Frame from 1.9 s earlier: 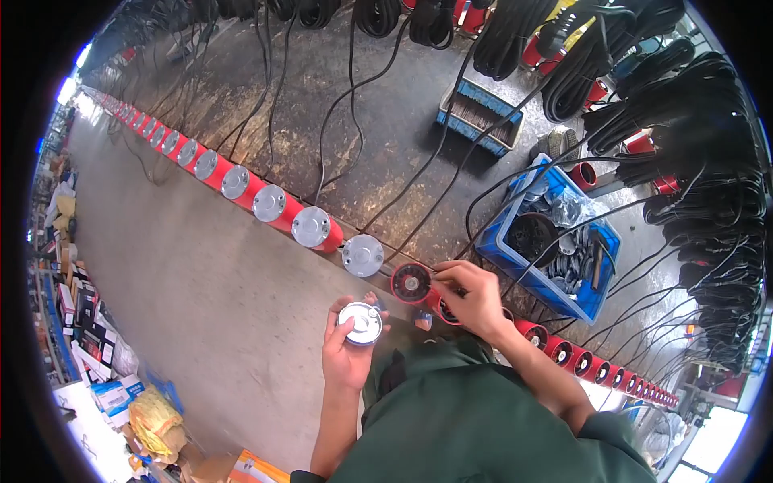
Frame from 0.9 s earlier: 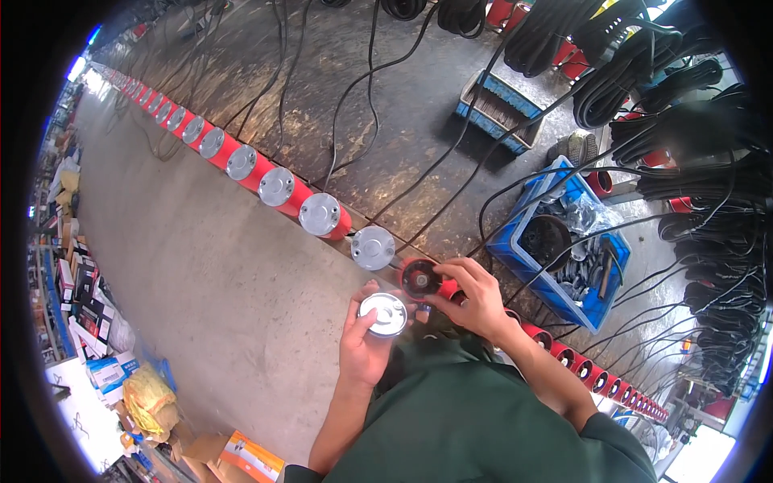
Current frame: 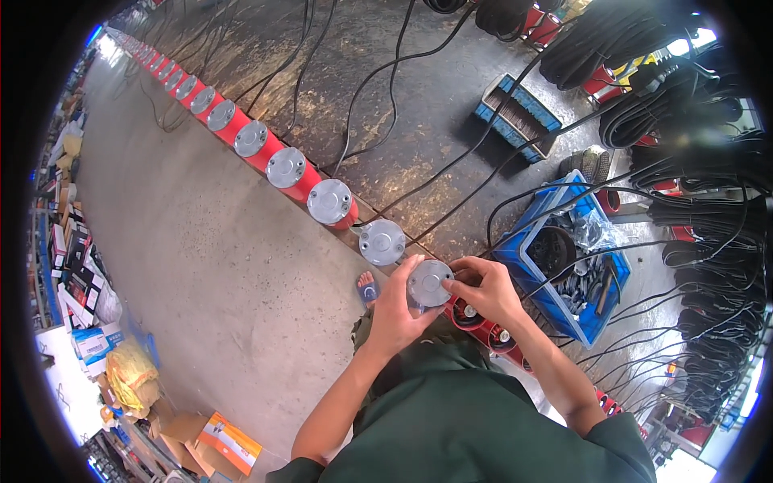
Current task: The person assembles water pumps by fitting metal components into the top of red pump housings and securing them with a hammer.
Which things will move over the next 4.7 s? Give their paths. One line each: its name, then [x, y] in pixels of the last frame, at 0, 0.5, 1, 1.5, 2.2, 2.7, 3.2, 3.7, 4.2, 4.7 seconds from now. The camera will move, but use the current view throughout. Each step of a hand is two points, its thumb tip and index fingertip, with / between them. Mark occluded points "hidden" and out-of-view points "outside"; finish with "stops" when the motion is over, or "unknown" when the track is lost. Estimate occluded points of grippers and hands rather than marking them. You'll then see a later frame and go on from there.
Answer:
hammer with wooden handle: [604, 289] [604, 289] [604, 289] [604, 289] [604, 289] [600, 280] [610, 320] [461, 297] stops
left hand: [439, 308]/[414, 256] [436, 304]/[417, 259] [434, 303]/[430, 272] [435, 303]/[431, 273] [428, 302]/[425, 276] [427, 298]/[424, 273] [446, 305]/[418, 251] [449, 299]/[424, 251] stops
right hand: [445, 285]/[449, 273] [452, 292]/[449, 270] [451, 288]/[445, 274] [453, 287]/[447, 275] [470, 272]/[468, 264] [590, 289]/[594, 292] [586, 315]/[577, 323] [455, 319]/[465, 308] stops

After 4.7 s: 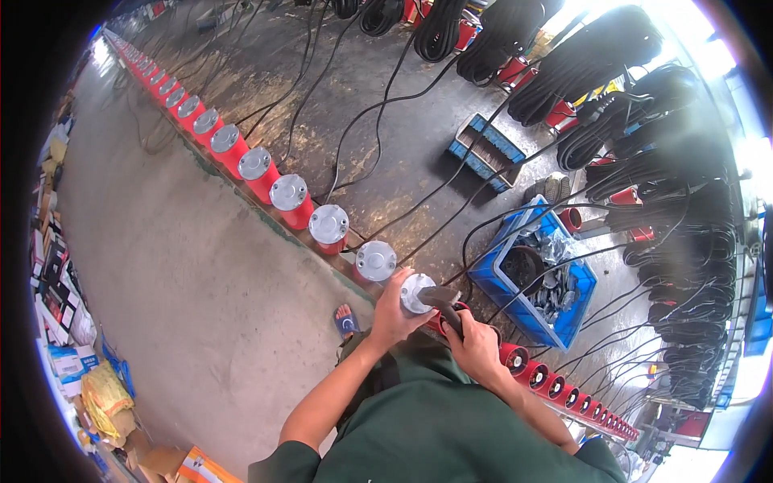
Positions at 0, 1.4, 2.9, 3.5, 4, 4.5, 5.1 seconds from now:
hammer with wooden handle: [448, 309] [456, 306] [465, 305] [457, 298] [464, 298] [477, 305] [460, 310]
right hand: [444, 325]/[453, 320] [445, 325]/[453, 317] [452, 319]/[459, 302] [451, 319]/[458, 306] [456, 323]/[462, 311] [457, 326]/[466, 309] [452, 327]/[461, 317]

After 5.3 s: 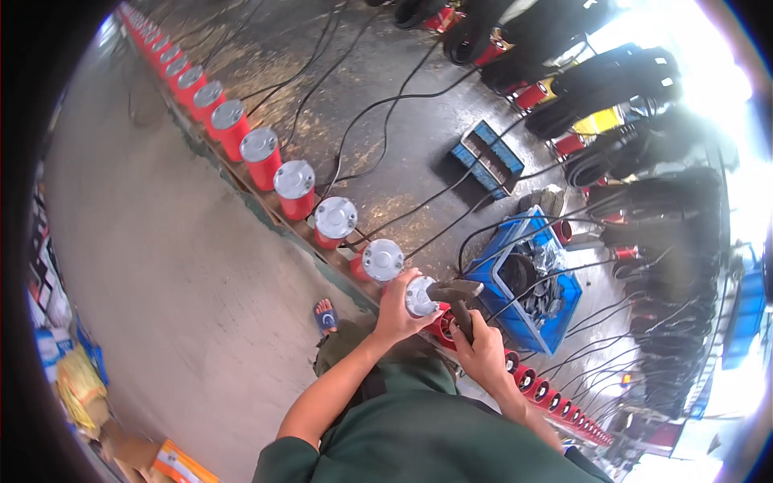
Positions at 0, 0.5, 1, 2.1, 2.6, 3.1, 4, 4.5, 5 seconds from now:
round silver metal end cap: [422, 296] [391, 288] [395, 290] [408, 293] [426, 300] [432, 302] stops
hammer with wooden handle: [460, 307] [503, 301] [552, 306] hidden hidden hidden hidden hidden hidden
dark-handled pliers: hidden hidden hidden [589, 312] [476, 303] [471, 326] [471, 326] [481, 302] [478, 323]
left hand: [436, 311]/[416, 270] [405, 307]/[394, 265] [398, 310]/[403, 264] [421, 321]/[394, 270] [442, 316]/[424, 276] stops
right hand: [449, 328]/[460, 318] [504, 320]/[504, 317] [532, 292]/[538, 287] [569, 333]/[577, 310] [506, 321]/[479, 284] [501, 343]/[497, 326] [504, 334]/[499, 317] [504, 326]/[497, 314] [490, 349]/[489, 343]

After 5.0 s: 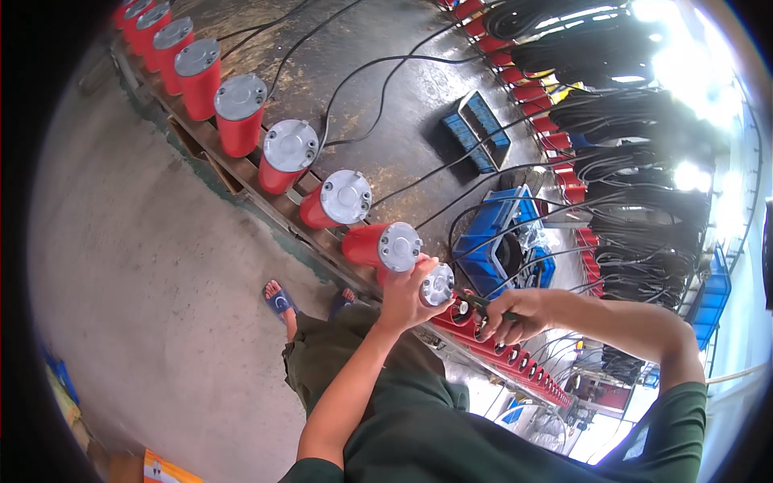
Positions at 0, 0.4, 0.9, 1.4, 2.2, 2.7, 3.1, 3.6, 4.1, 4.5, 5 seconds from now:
dark-handled pliers: [483, 307] [467, 278] [459, 300] [466, 273] [451, 301] [460, 283] [457, 282] [451, 285] [453, 304] [500, 323] [530, 313]
left hand: [447, 298]/[434, 260] [451, 299]/[436, 262] [450, 298]/[438, 260] [455, 295]/[442, 259] [450, 297]/[439, 258] [453, 295]/[439, 257] [450, 297]/[438, 258] [447, 297]/[435, 257] [445, 295]/[432, 257] [436, 297]/[417, 254] [413, 265]/[406, 249]
right hand: [498, 333]/[494, 326] [508, 290]/[490, 267] [501, 305]/[491, 295] [499, 305]/[488, 291] [477, 291]/[455, 300] [495, 323]/[485, 312] [487, 327]/[482, 316] [475, 280]/[468, 278] [451, 316]/[457, 317] [507, 316]/[476, 323] [521, 327]/[523, 315]

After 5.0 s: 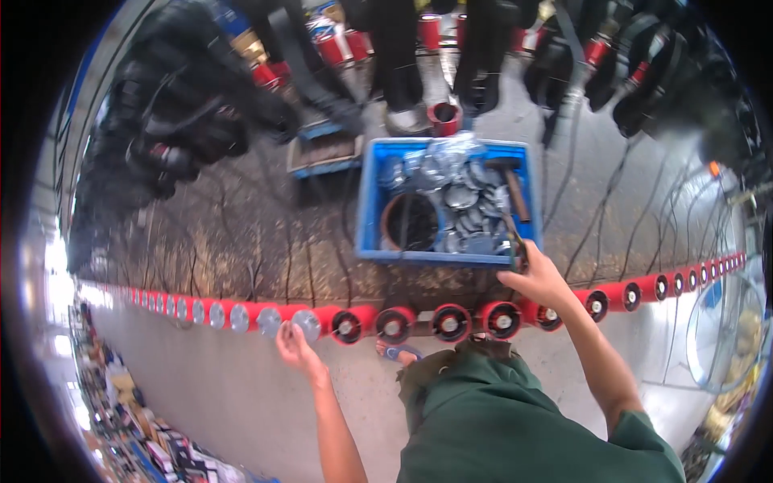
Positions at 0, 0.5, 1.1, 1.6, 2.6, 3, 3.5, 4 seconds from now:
round silver metal end cap: hidden hidden [395, 272] [359, 286] [401, 297] [412, 313] [393, 331] [340, 332]
left hand: [299, 320]/[291, 313] [469, 242]/[467, 235] [379, 275]/[378, 273] [330, 282]/[346, 258] [364, 290]/[393, 271] [415, 337]/[410, 280] [396, 356]/[383, 299] [346, 350]/[317, 311]
right hand: [502, 276]/[513, 250] [469, 205]/[480, 182] [412, 219]/[411, 216] [420, 211]/[421, 207] [430, 275]/[426, 267] [428, 294]/[422, 281] [420, 318]/[416, 306] [385, 320]/[383, 308]

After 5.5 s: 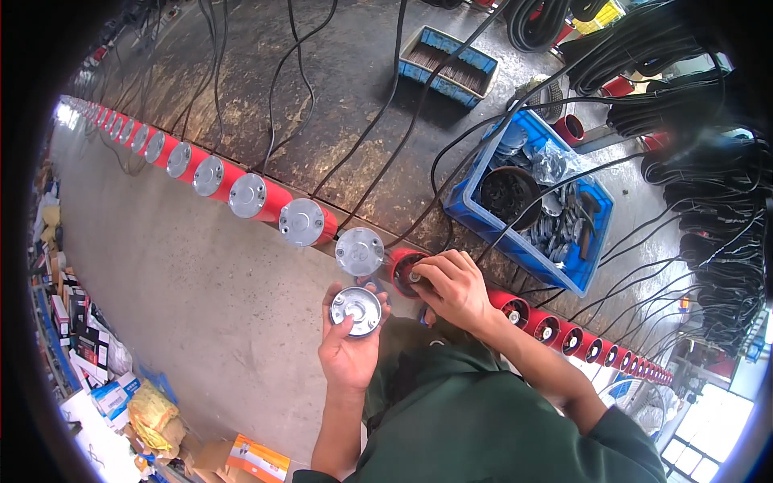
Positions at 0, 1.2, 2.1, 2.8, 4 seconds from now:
round silver metal end cap: [355, 312] [415, 282] [414, 280] stops
left hand: [348, 321]/[339, 283] [428, 309]/[392, 251] [428, 304]/[397, 253] [424, 302]/[407, 259] [423, 302]/[388, 270]
right hand: [422, 288]/[418, 270] [436, 285]/[437, 279] [447, 284]/[440, 266] [438, 284]/[436, 272] [416, 235]/[416, 229]

